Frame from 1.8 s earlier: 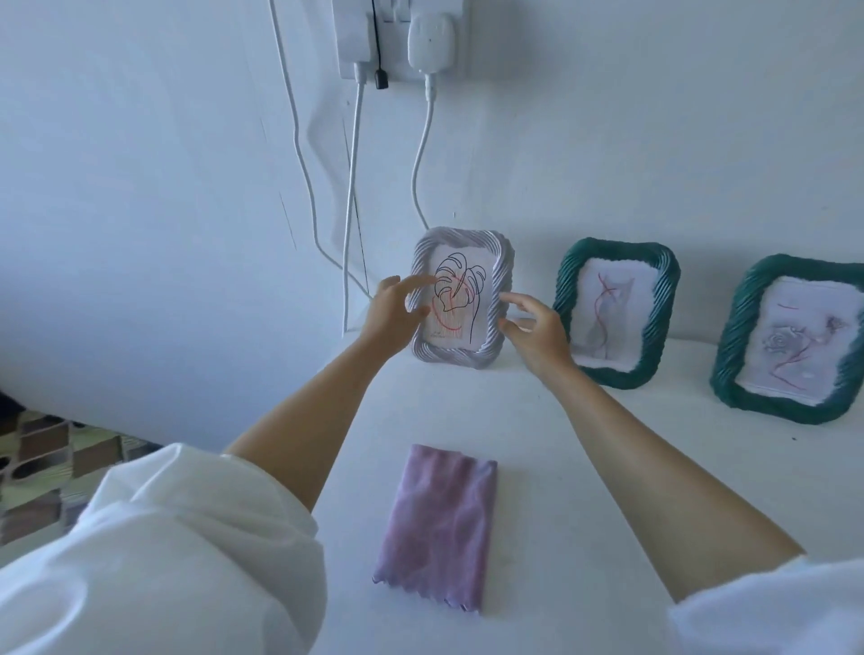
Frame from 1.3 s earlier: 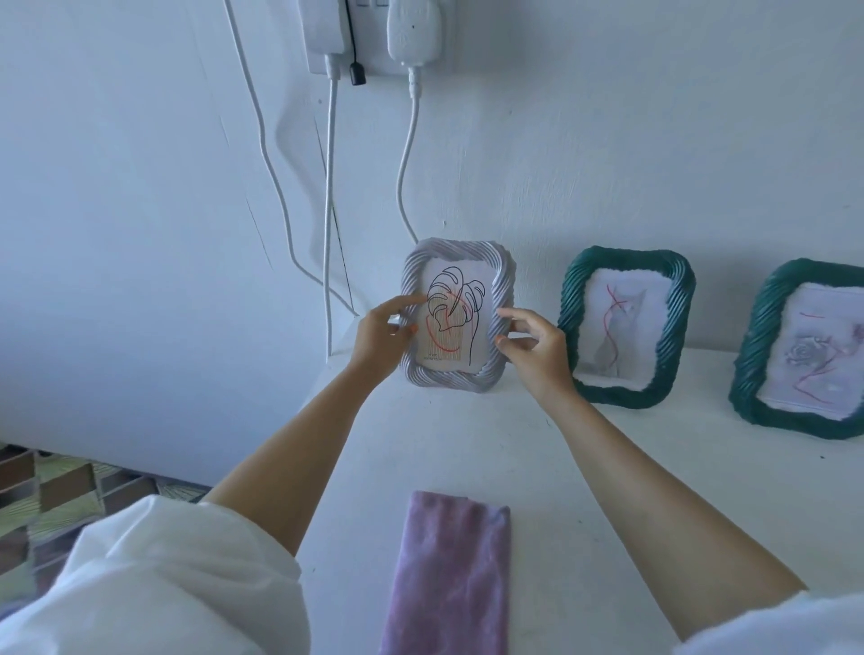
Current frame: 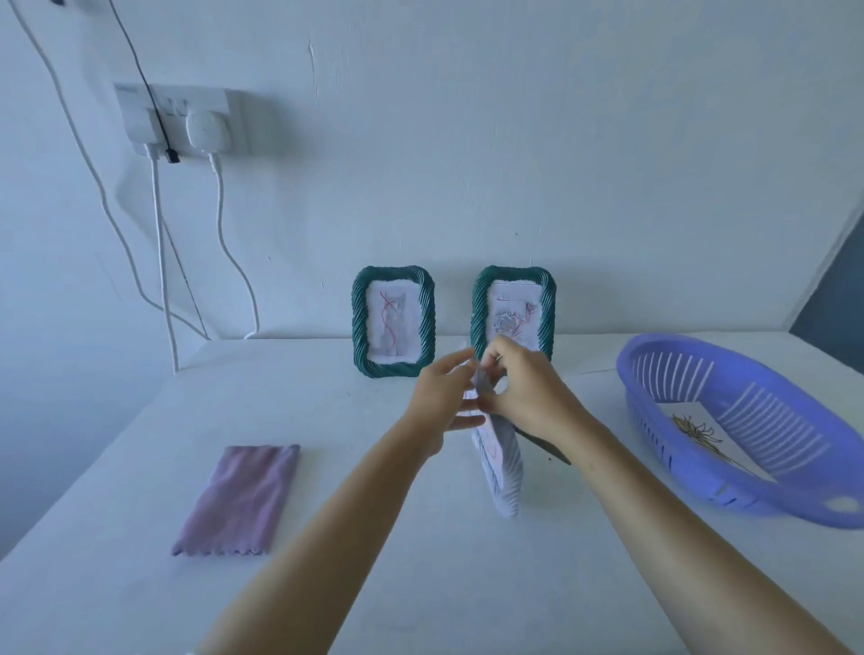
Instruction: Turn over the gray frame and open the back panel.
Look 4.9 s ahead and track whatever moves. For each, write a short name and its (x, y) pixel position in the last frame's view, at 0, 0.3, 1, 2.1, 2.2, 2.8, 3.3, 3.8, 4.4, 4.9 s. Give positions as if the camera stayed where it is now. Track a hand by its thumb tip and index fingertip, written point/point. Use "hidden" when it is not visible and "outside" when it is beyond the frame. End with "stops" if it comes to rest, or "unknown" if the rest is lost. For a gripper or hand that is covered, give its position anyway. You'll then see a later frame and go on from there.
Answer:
gray picture frame: (497, 443) (459, 445) (458, 489) stops
brown cardboard back panel: hidden (470, 450) (455, 491) stops
left hand: (469, 364)/(477, 351) (444, 389)/(444, 364) (382, 471)/(386, 476) (411, 428)/(409, 433) (412, 426)/(407, 431) (410, 424)/(400, 425) (410, 544)/(406, 534) (410, 538)/(412, 534) (410, 538)/(417, 535) (413, 540)/(421, 540)
right hand: (476, 393)/(480, 376) (460, 385)/(459, 391) (458, 495)/(457, 462) (477, 432)/(483, 433) (476, 430)/(483, 431) (486, 434)/(488, 428) (500, 546)/(504, 535) (508, 540)/(506, 537) (509, 544)/(504, 545) (506, 545)/(497, 553)

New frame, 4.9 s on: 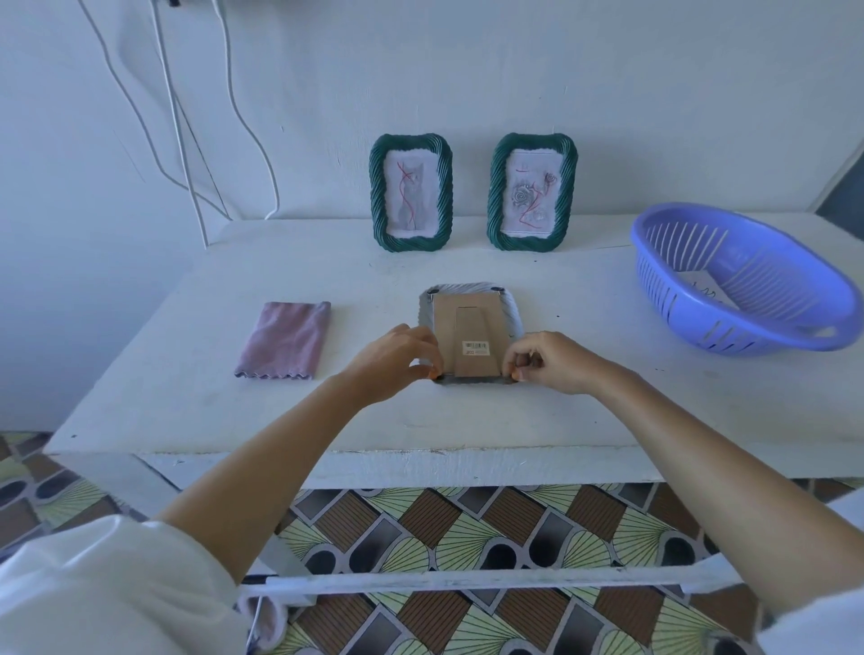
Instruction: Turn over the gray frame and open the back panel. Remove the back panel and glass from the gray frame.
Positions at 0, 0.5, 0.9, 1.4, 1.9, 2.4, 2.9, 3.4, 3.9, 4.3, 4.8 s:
brown cardboard back panel: (473, 335) (473, 335) (473, 338) (472, 337) (474, 334) (477, 329) (469, 313) (367, 326) (374, 334) stops
left hand: (435, 369)/(442, 371) (433, 375)/(440, 374) (428, 323)/(431, 331) (426, 332)/(434, 331) (430, 330)/(438, 325) (440, 316)/(440, 312) (434, 308)/(429, 295) (333, 317)/(337, 298) (340, 323)/(349, 320) (424, 317)/(420, 317) (443, 329)/(433, 324)
right hand: (515, 376)/(507, 379) (513, 377)/(505, 377) (516, 324)/(513, 330) (499, 331)/(499, 328) (501, 329)/(501, 325) (508, 327)/(507, 318) (514, 320)/(508, 316) (506, 332)/(499, 323) (505, 333)/(500, 325) (492, 325)/(521, 331) (492, 325)/(510, 326)

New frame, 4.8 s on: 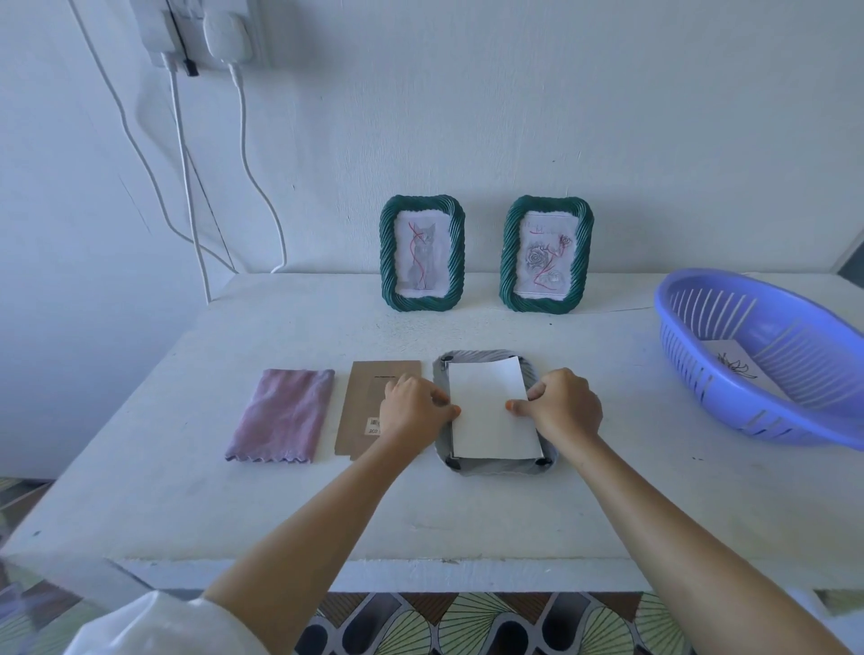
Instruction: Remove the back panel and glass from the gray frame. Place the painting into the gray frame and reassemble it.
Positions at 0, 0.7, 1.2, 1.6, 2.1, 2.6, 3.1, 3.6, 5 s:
white sheet with leaf line drawing: (493, 408) (495, 384) (520, 376) (648, 377) (698, 410) (692, 420) (676, 415) stops
paper painting of a spiky plant: (740, 367) (740, 367) (740, 367) hidden hidden hidden (752, 379) (748, 378) (504, 378)
left hand: (455, 403)/(444, 396) (459, 376)/(446, 359) (473, 362)/(473, 341) (581, 360)/(577, 338) (637, 390)/(626, 374) (653, 389)/(640, 374) (717, 345)/(691, 322) (716, 345)/(688, 319) (478, 366)/(475, 367)
right hand: (508, 401)/(528, 401) (518, 378)/(533, 379) (552, 346)/(563, 354) (709, 386)/(696, 343) (736, 359)/(712, 319) (729, 383)/(700, 345) (774, 379)/(811, 384) (787, 410)/(819, 395) (543, 380)/(546, 366)

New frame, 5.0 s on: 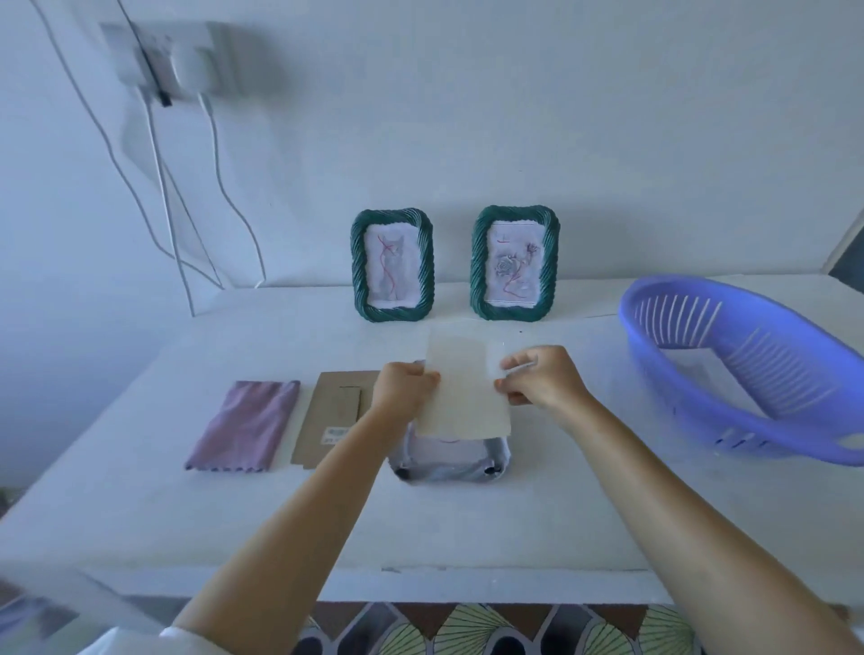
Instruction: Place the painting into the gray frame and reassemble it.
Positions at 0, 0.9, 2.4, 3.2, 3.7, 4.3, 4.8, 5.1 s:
brown cardboard back panel: (337, 417) (337, 417) (337, 417) (346, 420) (344, 415) (407, 379) (454, 416) (453, 415)
paper painting of a spiky plant: (462, 386) (436, 413) (435, 414) (438, 417) (438, 417) (438, 417) hidden hidden
left hand: (434, 374)/(433, 376) (418, 406)/(409, 391) (405, 386)/(401, 376) (362, 425)/(345, 387) (358, 420)/(341, 382) (411, 381)/(401, 340) (454, 401)/(433, 379) (454, 401)/(443, 401)
right hand: (498, 388)/(501, 373) (481, 408)/(485, 401) (485, 417)/(483, 401) (485, 417)/(481, 400) (484, 418)/(481, 402) (480, 373)/(475, 374) (491, 400)/(489, 388) (493, 401)/(484, 402)

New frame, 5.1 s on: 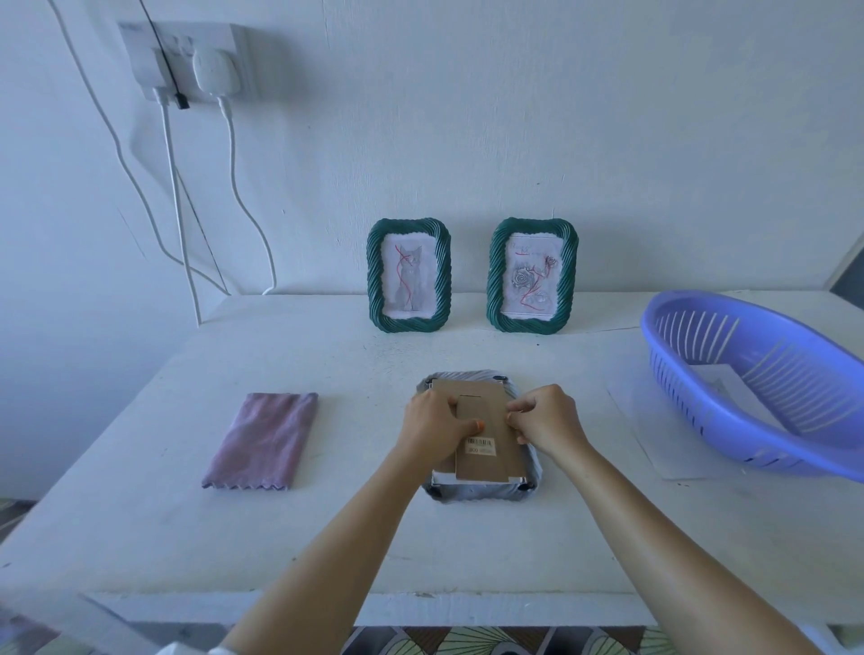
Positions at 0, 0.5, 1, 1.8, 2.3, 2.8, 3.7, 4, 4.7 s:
left hand: (480, 417)/(467, 417) (480, 418)/(465, 411) (478, 418)/(460, 413) (475, 422)/(457, 425) (476, 423)/(459, 424) (476, 425)/(456, 421) (436, 439)/(433, 406) (436, 441)/(439, 416) (446, 493)/(443, 479)
right hand: (517, 417)/(507, 418) (515, 416)/(507, 414) (520, 407)/(518, 402) (516, 415)/(508, 408) (509, 431)/(505, 412) (507, 480)/(504, 408) (507, 484)/(504, 401) (509, 484)/(504, 401) (522, 487)/(511, 466)

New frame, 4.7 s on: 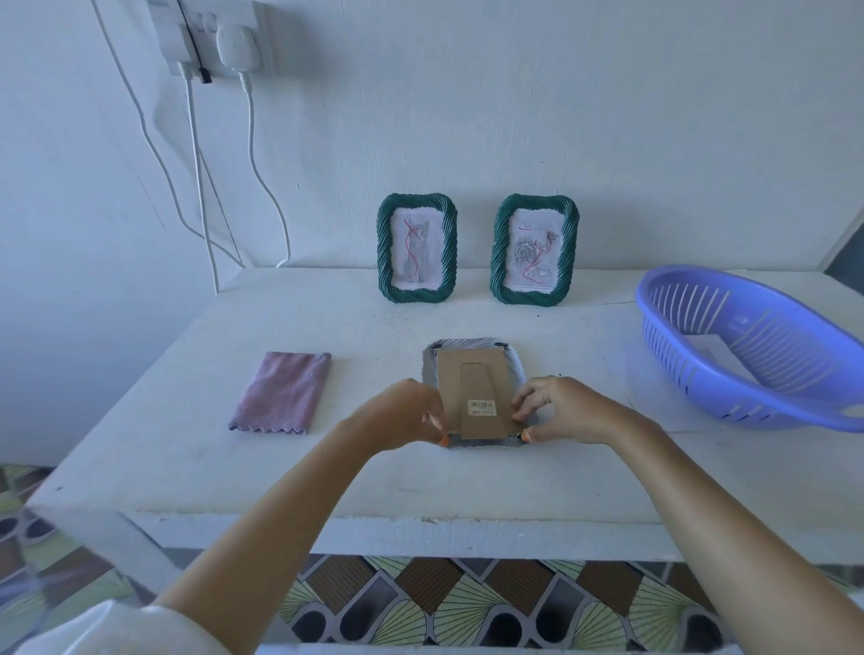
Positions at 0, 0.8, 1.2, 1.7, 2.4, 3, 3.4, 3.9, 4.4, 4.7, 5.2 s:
left hand: (450, 438)/(447, 428) (450, 434)/(442, 425) (447, 426)/(437, 424) (452, 421)/(440, 417) (443, 348)/(440, 341) (446, 355)/(439, 343) (446, 353)/(441, 341) (445, 352)/(442, 339) (446, 355)/(441, 344) stops
right hand: (519, 435)/(510, 419) (521, 431)/(518, 426) (521, 431)/(516, 427) (515, 424)/(513, 423) (495, 350)/(496, 341) (492, 352)/(494, 345) stops

